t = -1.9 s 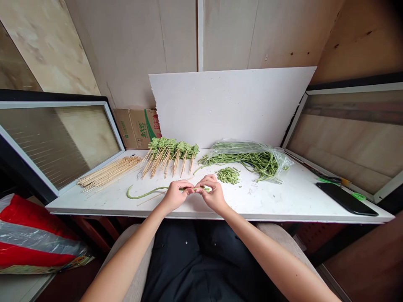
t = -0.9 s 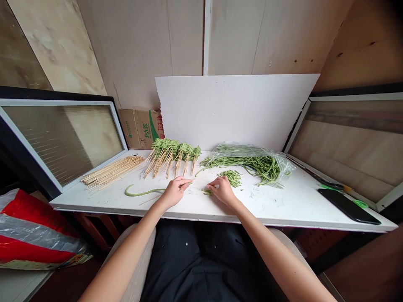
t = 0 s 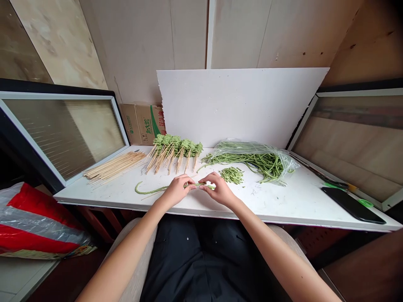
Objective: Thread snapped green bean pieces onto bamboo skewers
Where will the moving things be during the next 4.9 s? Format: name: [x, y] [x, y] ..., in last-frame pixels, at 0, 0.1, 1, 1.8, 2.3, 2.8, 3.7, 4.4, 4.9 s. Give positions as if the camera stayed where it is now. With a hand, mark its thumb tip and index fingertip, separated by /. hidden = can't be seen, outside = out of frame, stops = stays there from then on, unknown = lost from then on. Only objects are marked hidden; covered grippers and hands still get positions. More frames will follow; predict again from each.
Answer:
right hand: [199, 186]/[199, 184] [199, 186]/[198, 185] [200, 183]/[201, 185] [209, 180]/[210, 181] [201, 183]/[200, 182] [201, 184]/[199, 185] [200, 185]/[201, 187] [203, 184]/[200, 184] [206, 182]/[202, 184]

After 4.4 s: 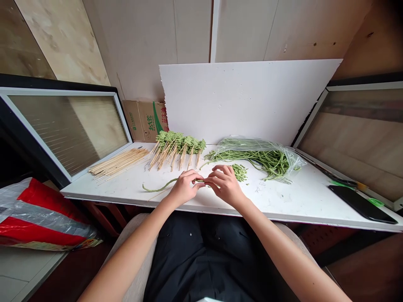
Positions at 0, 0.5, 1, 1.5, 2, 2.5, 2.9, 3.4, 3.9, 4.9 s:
long green bean: [173, 180] [173, 187] [172, 189] [172, 190] [172, 193] [172, 192] [171, 192] [168, 192] [195, 183] [192, 182]
right hand: [207, 181]/[203, 181] [210, 179]/[206, 181] [209, 179]/[206, 180] [209, 178]/[206, 180] [207, 178]/[206, 182] [208, 177]/[209, 180] [215, 174]/[219, 181] [217, 177]/[218, 180] [207, 179]/[207, 179] [204, 186]/[203, 184]

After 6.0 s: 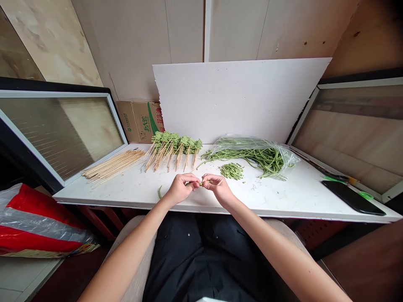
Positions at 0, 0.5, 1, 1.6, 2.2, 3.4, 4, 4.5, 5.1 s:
long green bean: [188, 183] [181, 178] [151, 199] [190, 180] [167, 189] hidden [189, 178] [189, 184] [182, 194]
left hand: [200, 183]/[202, 187] [193, 176]/[194, 175] [192, 178]/[199, 172] [198, 181]/[198, 179] [196, 185]/[201, 191] [188, 177]/[195, 172] [198, 181]/[199, 178] [200, 183]/[201, 188] [192, 174]/[193, 177]
right hand: [200, 184]/[202, 185] [217, 172]/[220, 175] [214, 170]/[214, 175] [203, 182]/[202, 178] [202, 182]/[201, 186] [218, 168]/[218, 174] [204, 178]/[203, 177] [207, 181]/[201, 184] [219, 165]/[220, 165]

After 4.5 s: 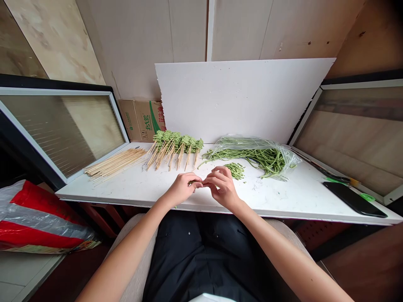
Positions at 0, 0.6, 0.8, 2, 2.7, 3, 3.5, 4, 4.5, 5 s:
long green bean: [191, 183] [184, 193] [181, 196] [197, 181] [195, 192] [179, 187] [188, 184] [197, 180] [199, 179] [202, 183]
left hand: [202, 183]/[202, 187] [193, 173]/[195, 176] [193, 173]/[197, 171] [200, 182]/[202, 182] [202, 183]/[203, 188] [188, 176]/[190, 180] [187, 173]/[193, 168] [199, 181]/[202, 172] [201, 180]/[201, 179] [207, 185]/[204, 187]
right hand: [208, 180]/[202, 183] [221, 165]/[221, 165] [217, 172]/[219, 174] [203, 184]/[203, 180] [203, 182]/[204, 185] [225, 163]/[225, 166] [215, 177]/[217, 179] [201, 183]/[198, 175] [202, 182]/[201, 178] [203, 181]/[204, 184]

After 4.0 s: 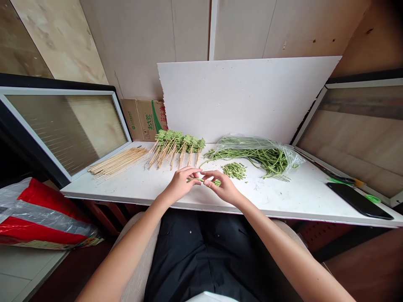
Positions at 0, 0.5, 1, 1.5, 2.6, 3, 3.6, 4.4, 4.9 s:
left hand: [201, 180]/[204, 171] [203, 180]/[203, 178] [209, 185]/[206, 186] [205, 182]/[201, 182] [199, 179]/[201, 170] [203, 180]/[202, 180] [206, 181]/[203, 191] [199, 172]/[200, 176] [201, 174]/[201, 176]
right hand: [203, 182]/[200, 174] [204, 182]/[203, 178] [205, 180]/[205, 183] [206, 173]/[207, 176] [205, 177]/[203, 174] [204, 179]/[201, 178] [206, 178]/[205, 180] [219, 172]/[218, 173] [220, 174]/[221, 180]

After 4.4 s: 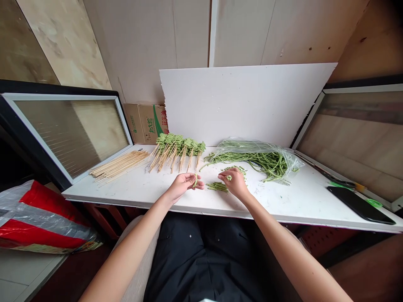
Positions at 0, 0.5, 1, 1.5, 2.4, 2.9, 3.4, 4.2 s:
long green bean: [196, 180] [198, 180] [203, 179] [207, 184] [205, 189] [205, 186] [206, 186] hidden
left hand: [199, 175]/[200, 179] [201, 177]/[201, 179] [201, 174]/[199, 176] [208, 185]/[207, 186] [208, 189]/[205, 189] [206, 187]/[204, 186] [196, 185]/[204, 189] [203, 177]/[201, 185]
right hand: [218, 175]/[218, 176] [220, 177]/[221, 183] [206, 182]/[204, 182] [210, 181]/[208, 186] [207, 192]/[210, 192] [206, 186]/[208, 187] [206, 186]/[208, 187] [227, 168]/[228, 169]

